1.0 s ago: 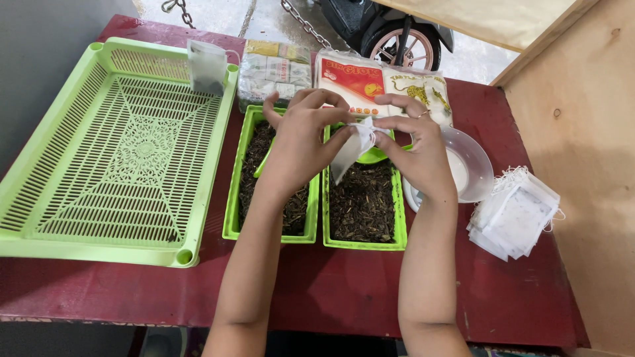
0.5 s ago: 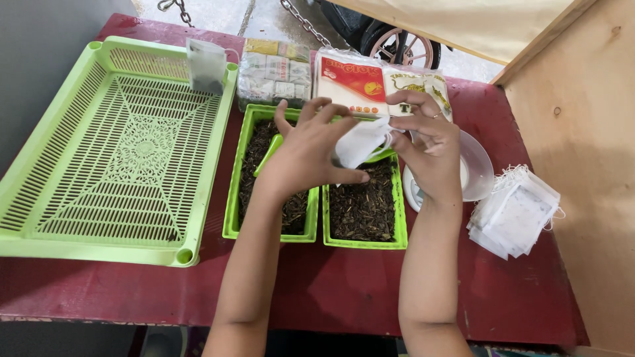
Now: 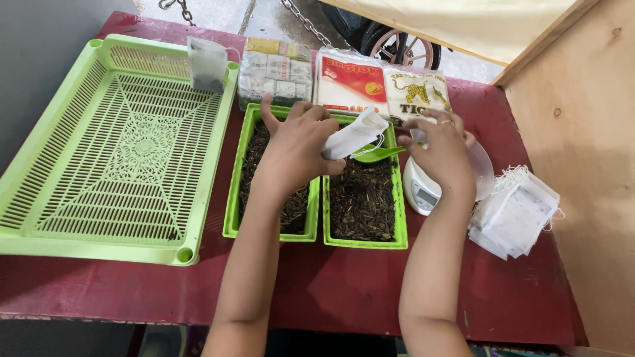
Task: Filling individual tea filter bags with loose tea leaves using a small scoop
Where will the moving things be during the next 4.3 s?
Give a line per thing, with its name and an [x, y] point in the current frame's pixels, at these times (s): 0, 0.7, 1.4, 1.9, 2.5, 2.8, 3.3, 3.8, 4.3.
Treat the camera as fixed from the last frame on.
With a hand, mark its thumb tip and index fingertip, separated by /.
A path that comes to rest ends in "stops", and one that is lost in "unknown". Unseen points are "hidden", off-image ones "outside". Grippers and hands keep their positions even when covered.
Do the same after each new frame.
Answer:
white tea filter bag: [354, 136] [355, 136] [355, 136] [350, 138] [341, 150] [347, 147] [346, 136] [350, 135] [362, 110]
green plastic scoop: [381, 154] [382, 148] [378, 147] [393, 138] [402, 127] [394, 124] [404, 117] [380, 151] [368, 150]
left hand: [339, 164]/[328, 144] [339, 162]/[328, 143] [339, 162]/[329, 141] [335, 164]/[322, 144] [326, 175]/[311, 153] [341, 173]/[322, 157] [336, 159]/[320, 149] [333, 154]/[324, 144] [352, 135]/[341, 122]
right hand: [402, 140]/[403, 129] [401, 138]/[400, 135] [388, 134]/[388, 132] [416, 117]/[415, 123] [443, 103]/[436, 111] [427, 119]/[418, 115] [440, 100]/[440, 107] [402, 134]/[402, 136] [356, 137]/[365, 115]

